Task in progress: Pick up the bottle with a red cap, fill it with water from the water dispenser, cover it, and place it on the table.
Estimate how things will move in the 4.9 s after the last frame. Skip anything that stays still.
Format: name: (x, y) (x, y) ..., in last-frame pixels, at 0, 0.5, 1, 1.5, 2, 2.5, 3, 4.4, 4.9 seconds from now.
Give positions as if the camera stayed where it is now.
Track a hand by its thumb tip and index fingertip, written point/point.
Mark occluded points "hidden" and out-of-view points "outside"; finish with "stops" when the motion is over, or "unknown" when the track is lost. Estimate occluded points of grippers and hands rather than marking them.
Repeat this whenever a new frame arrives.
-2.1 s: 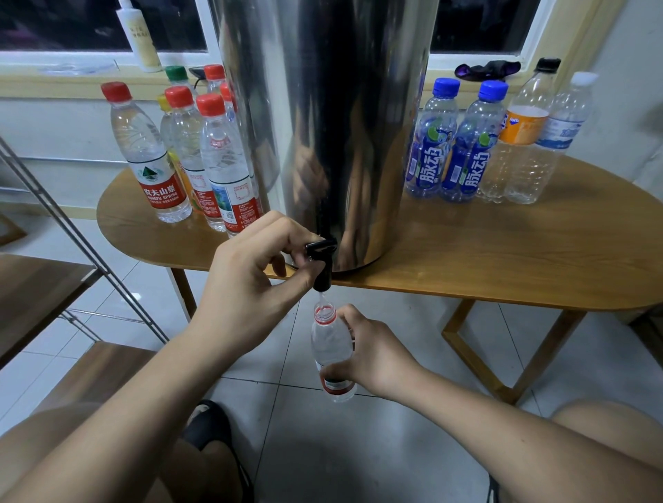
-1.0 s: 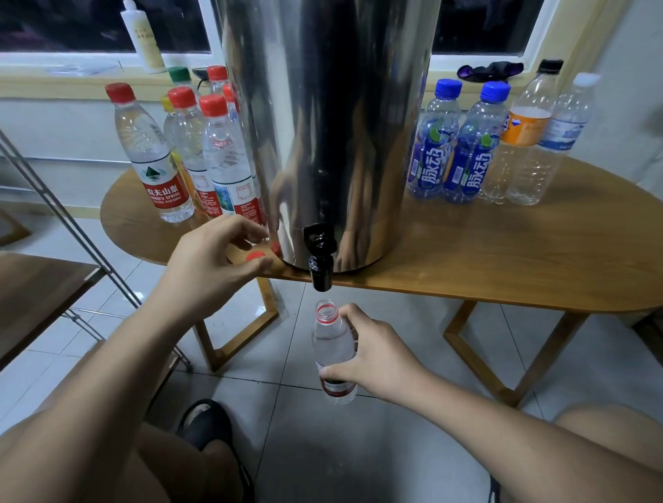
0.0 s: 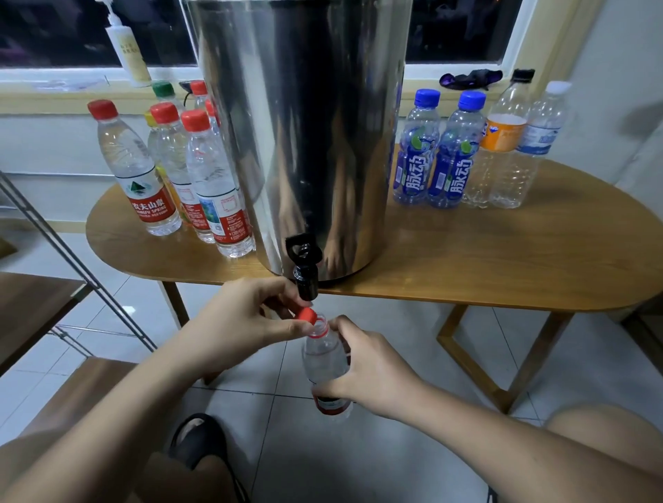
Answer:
clear water bottle with red label: (326, 368) (323, 377) (322, 376) (325, 379) (330, 377) (342, 362) (359, 338) (167, 204) (147, 190)
red bottle cap: (307, 316) (308, 331) (303, 332) (305, 334) (308, 331) (339, 303) (371, 272) (137, 131) (111, 120)
left hand: (314, 328)/(304, 314) (316, 343)/(321, 325) (331, 350)/(295, 333) (332, 355)/(307, 335) (320, 337)/(317, 321) (319, 372)/(319, 314) (364, 379)/(360, 329) (193, 222)/(159, 197) (177, 218)/(137, 215)
right hand: (312, 388)/(324, 338) (308, 400)/(316, 347) (309, 400)/(318, 349) (311, 401)/(319, 350) (314, 397)/(325, 345) (328, 382)/(337, 326) (346, 361)/(359, 302) (337, 351)/(341, 325) (342, 344)/(344, 323)

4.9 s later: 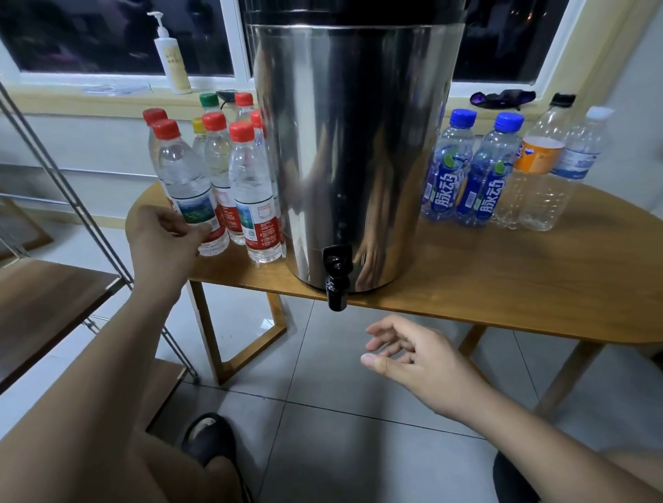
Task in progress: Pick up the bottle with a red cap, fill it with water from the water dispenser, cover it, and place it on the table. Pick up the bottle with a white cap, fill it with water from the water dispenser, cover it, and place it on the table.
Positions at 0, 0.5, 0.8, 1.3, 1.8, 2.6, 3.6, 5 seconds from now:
clear bottle with light blue label: (567, 172) (567, 172) (567, 172) (567, 172) (571, 175) (506, 253) (408, 391) (426, 427)
white bottle cap: (600, 113) (600, 113) (600, 113) (600, 113) (600, 113) (542, 169) (440, 327) (396, 373)
left hand: (214, 222)/(178, 217) (297, 284)/(289, 279) (331, 314)/(323, 315) (375, 344)/(374, 338) (384, 354)/(386, 348) (399, 353)/(393, 337) (407, 399)/(393, 359) (398, 382)/(387, 367)
right hand: (366, 357)/(369, 336) (439, 289)/(445, 277) (505, 242)/(519, 235) (526, 218)/(581, 197) (532, 213)/(564, 197) (454, 313)/(475, 279) (411, 373)/(417, 330) (391, 421)/(396, 377)

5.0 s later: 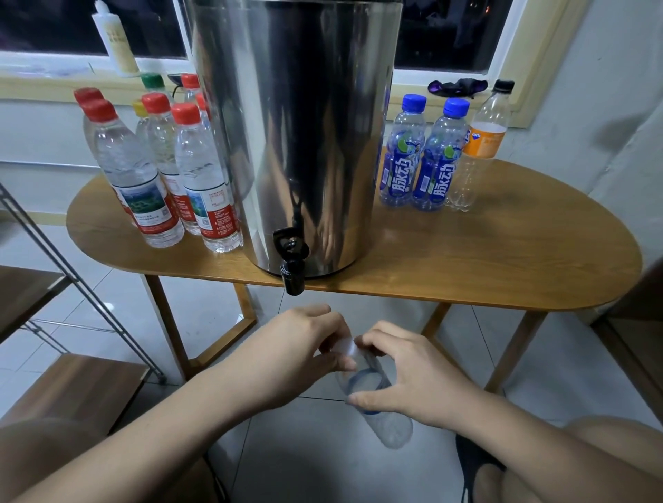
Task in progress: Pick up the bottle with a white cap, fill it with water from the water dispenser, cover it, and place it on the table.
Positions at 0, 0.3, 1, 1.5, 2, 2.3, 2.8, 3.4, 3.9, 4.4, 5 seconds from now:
clear bottle with light blue label: (373, 396) (372, 395) (344, 372) (330, 366) (322, 364) (317, 361) (306, 359) stops
white bottle cap: (343, 347) (341, 351) (264, 290) (228, 261) hidden hidden hidden hidden hidden hidden hidden
left hand: (354, 360)/(344, 347) (344, 370)/(361, 348) (277, 312)/(266, 302) (241, 264)/(234, 243) (254, 249)/(246, 236) (282, 265)/(283, 236) (289, 268)/(287, 244) (288, 268)/(285, 251) stops
right hand: (349, 397)/(354, 356) (347, 397)/(351, 356) (323, 376)/(332, 332) (311, 366)/(324, 321) (305, 359)/(319, 316) (303, 356)/(315, 322) (292, 353)/(302, 317) (287, 351)/(304, 314) (287, 353)/(303, 316) (286, 358)/(303, 316) (286, 359)/(304, 316)

